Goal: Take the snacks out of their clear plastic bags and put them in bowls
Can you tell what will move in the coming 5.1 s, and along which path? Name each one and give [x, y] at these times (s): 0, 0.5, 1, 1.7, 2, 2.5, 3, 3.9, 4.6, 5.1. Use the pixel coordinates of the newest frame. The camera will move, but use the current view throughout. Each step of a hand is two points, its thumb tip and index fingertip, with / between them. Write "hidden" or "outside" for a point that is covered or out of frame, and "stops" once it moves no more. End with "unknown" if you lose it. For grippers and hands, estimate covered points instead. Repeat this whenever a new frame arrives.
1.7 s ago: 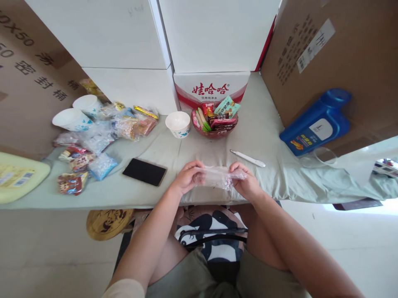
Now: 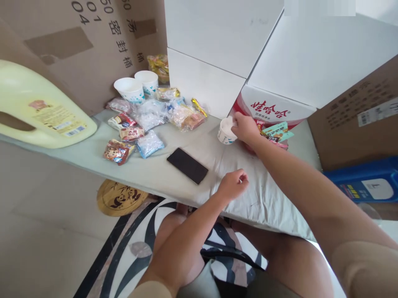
clear plastic bag: [181, 116] [181, 116] [179, 117] [253, 166] [249, 160] [260, 165] [252, 166] [253, 171] [256, 172] [260, 170]
yellow snack packet: [182, 117] [182, 117] [180, 115] [248, 164] [245, 159] [256, 164] [250, 165] [258, 175] [259, 174] [261, 174]
white craft knife: [289, 187] [289, 187] [289, 187] [289, 187] [280, 179] [268, 174] [282, 176] [288, 183] stops
left hand: [246, 182]/[247, 183] [248, 182]/[248, 183] [245, 179]/[244, 182] [258, 167]/[247, 161] [254, 161]/[237, 147] [265, 172]/[254, 152] [255, 171]/[247, 152] [240, 156]/[234, 157] [236, 160]/[233, 158] [243, 167]/[243, 167]
right hand: [234, 129]/[232, 124] [214, 113]/[219, 113] [178, 118]/[181, 112] [266, 175]/[264, 170] [285, 182]/[282, 177] [275, 179]/[267, 173] [287, 179]/[283, 172] [278, 181]/[275, 182] [283, 184]/[280, 177] [273, 179]/[282, 163]

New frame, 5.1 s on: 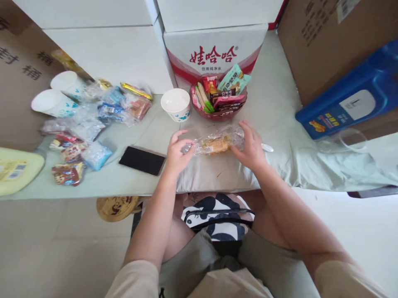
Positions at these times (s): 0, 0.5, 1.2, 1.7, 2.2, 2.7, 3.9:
clear plastic bag: [215, 142] [215, 151] [221, 168] [218, 168] [217, 163] [210, 162] [212, 170]
yellow snack packet: [217, 145] [214, 149] [222, 151] [229, 156] [252, 93] [220, 86] [228, 87]
left hand: [193, 146]/[194, 146] [212, 172]/[215, 175] [205, 160]/[208, 158] [205, 152]/[204, 152] [194, 148]/[194, 151] [194, 146]/[193, 150] [202, 147]/[204, 153]
right hand: [233, 146]/[236, 125] [227, 156]/[222, 159] [240, 158]/[239, 149] [224, 163]/[222, 145] [257, 97]/[257, 86] [223, 88]/[223, 81] [240, 175]/[230, 164]

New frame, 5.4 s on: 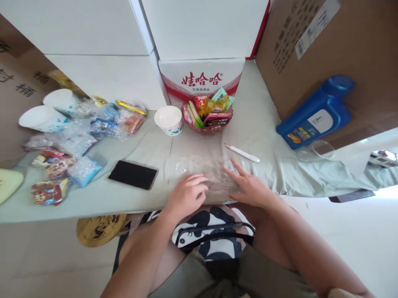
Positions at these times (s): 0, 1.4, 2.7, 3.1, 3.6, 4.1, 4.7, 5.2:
clear plastic bag: [213, 175] [214, 175] [215, 173] [219, 180] [218, 175] [218, 167] [219, 180] [220, 162]
left hand: [202, 192]/[209, 194] [186, 166]/[185, 168] [192, 158]/[189, 150] [199, 166]/[201, 155] [203, 165]/[196, 146] [214, 169]/[216, 164] [206, 161]/[206, 169] [214, 162]/[212, 157]
right hand: [233, 194]/[221, 169] [243, 162]/[240, 163] [246, 176]/[242, 169] [247, 192]/[235, 170] [220, 176]/[223, 177] [221, 160]/[225, 160] [238, 160]/[229, 168] [230, 159]/[234, 144]

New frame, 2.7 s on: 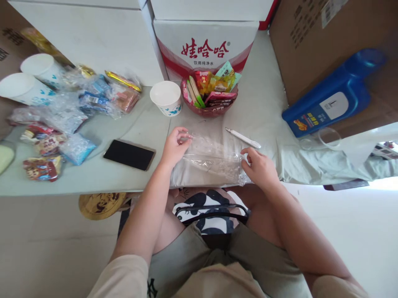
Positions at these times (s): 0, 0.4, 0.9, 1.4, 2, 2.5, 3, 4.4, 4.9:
clear plastic bag: [213, 157] [217, 164] [217, 158] [217, 151] [217, 163] [219, 145] [217, 148] [169, 93] hidden
left hand: [190, 140]/[187, 132] [197, 149]/[200, 138] [201, 147]/[195, 126] [212, 152]/[215, 147] [204, 143]/[204, 152] [213, 145]/[211, 141] [208, 141]/[206, 138] [161, 95]/[163, 87] [170, 97]/[172, 101]
right hand: [245, 161]/[241, 154] [243, 177]/[234, 155] [218, 159]/[222, 161] [221, 143]/[224, 144] [238, 143]/[228, 152] [230, 142]/[235, 127] [229, 143]/[230, 137] [212, 143]/[209, 144] [214, 139]/[210, 142]

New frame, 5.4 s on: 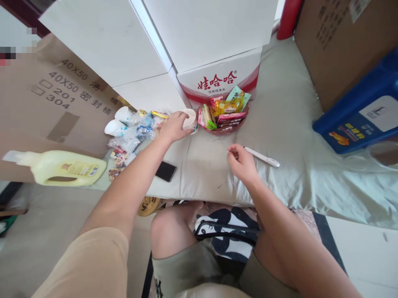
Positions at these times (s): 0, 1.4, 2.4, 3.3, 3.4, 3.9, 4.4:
yellow snack packet: [228, 106] [228, 106] [228, 106] [287, 103] [290, 92] [299, 71] [284, 52]
white paper cup with blue print: [190, 121] [279, 37] stops
red bowl of snacks: [223, 116] [223, 116] [223, 116] [274, 109] [278, 100] [287, 84] [281, 63]
left hand: [193, 130]/[191, 118] [261, 148]/[269, 142] [220, 155]/[223, 153] [216, 154]/[218, 152] [218, 154]/[221, 151] [224, 154]/[228, 151] [219, 161]/[223, 154]
right hand: [229, 155]/[227, 152] [276, 148]/[274, 147] [249, 129]/[244, 120] [274, 130]/[277, 124] [279, 125]/[282, 118] [270, 109]/[274, 105] [249, 128]/[252, 123]

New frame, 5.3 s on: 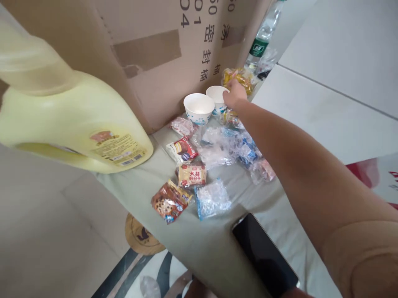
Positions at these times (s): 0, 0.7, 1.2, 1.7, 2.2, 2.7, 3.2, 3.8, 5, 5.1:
white paper cup with blue print: [217, 99] [283, 117] outside outside outside stops
clear plastic bowl: [240, 84] [267, 104] [299, 128] outside outside outside outside stops
yellow snack in clear bag: hidden hidden hidden [285, 174] [285, 174] [285, 174] [288, 172] outside outside outside
bunch of bagged snacks: [241, 79] [244, 103] [247, 123] [265, 134] stops

